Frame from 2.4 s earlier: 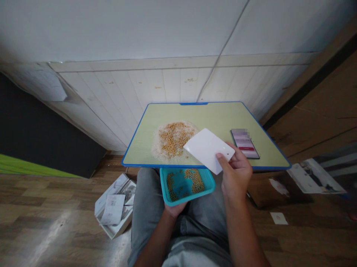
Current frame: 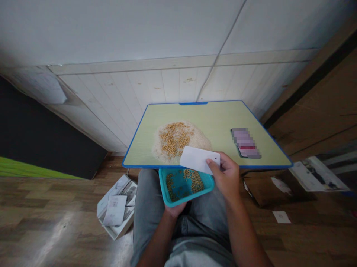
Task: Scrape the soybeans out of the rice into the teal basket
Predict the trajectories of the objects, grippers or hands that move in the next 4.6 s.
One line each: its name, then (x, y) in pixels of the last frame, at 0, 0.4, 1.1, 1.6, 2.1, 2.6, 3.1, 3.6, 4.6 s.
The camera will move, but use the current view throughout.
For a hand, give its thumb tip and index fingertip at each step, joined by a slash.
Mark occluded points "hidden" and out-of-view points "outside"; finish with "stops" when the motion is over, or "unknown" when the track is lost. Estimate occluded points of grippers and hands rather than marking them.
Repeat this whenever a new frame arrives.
white plastic scraper: (200, 159) (203, 156) (195, 161) (208, 155) (213, 139) (206, 144) (198, 147) (196, 149) (199, 150)
right hand: (206, 159)/(205, 159) (208, 158)/(214, 152) (200, 163)/(204, 157) (212, 157)/(218, 153) (218, 141)/(224, 136) (213, 146)/(215, 140) (206, 151)/(207, 143) stops

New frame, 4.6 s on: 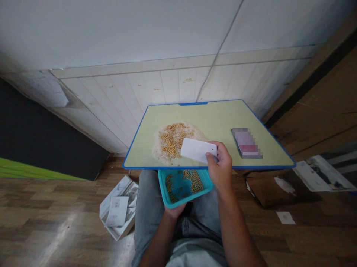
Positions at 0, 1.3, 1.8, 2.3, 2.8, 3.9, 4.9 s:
white plastic scraper: (199, 151) (188, 155) (188, 155) (195, 151) stops
right hand: (206, 153)/(205, 146) (196, 154)/(194, 149) (196, 154)/(196, 150) (201, 154)/(205, 148) stops

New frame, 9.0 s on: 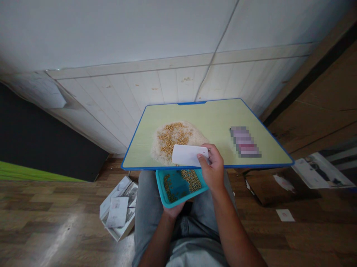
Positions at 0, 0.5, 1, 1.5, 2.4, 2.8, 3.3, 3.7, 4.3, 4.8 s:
left hand: (165, 181)/(176, 173) (166, 181)/(176, 172) (166, 181)/(176, 172) (166, 181)/(175, 171) (166, 179)/(180, 170) stops

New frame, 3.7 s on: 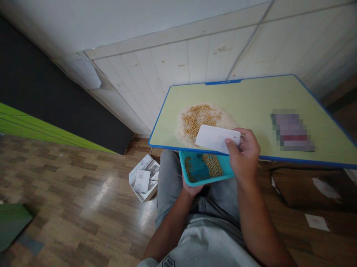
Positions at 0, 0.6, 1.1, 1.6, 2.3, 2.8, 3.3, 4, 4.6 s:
white plastic scraper: (217, 139) (218, 142) (220, 142) (215, 144) (235, 133) (228, 134) (222, 135) stops
right hand: (225, 140)/(230, 134) (224, 142)/(230, 137) (228, 142)/(234, 136) (223, 144)/(229, 138) (241, 134)/(252, 130) (235, 136)/(242, 131) (230, 137)/(235, 133) (229, 138)/(232, 134) (229, 138)/(232, 135)

